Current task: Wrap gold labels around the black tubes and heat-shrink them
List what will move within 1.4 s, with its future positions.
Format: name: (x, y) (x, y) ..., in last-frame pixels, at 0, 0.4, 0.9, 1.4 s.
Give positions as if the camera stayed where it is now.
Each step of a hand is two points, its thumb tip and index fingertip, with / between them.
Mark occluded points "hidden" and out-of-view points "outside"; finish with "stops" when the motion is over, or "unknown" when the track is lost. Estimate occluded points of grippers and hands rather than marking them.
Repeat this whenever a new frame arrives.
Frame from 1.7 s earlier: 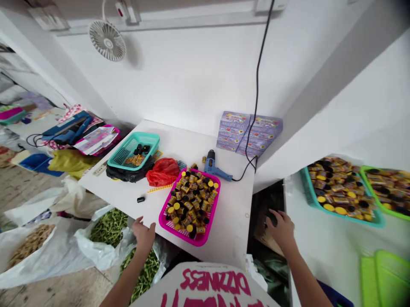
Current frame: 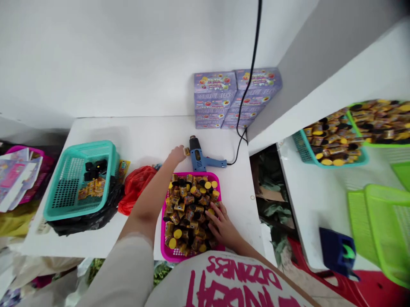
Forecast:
left hand: (191, 156)/(189, 151) (187, 157)/(184, 151) (203, 236)/(214, 230) (181, 251)/(172, 234)
right hand: (210, 226)/(205, 213) (223, 207)/(220, 198) (228, 223)/(226, 209) (223, 252)/(219, 244)

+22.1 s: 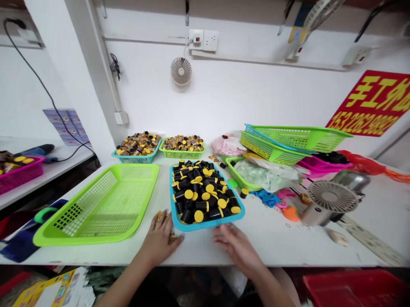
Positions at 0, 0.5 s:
right hand: (219, 221)/(218, 224) (241, 214)/(240, 206)

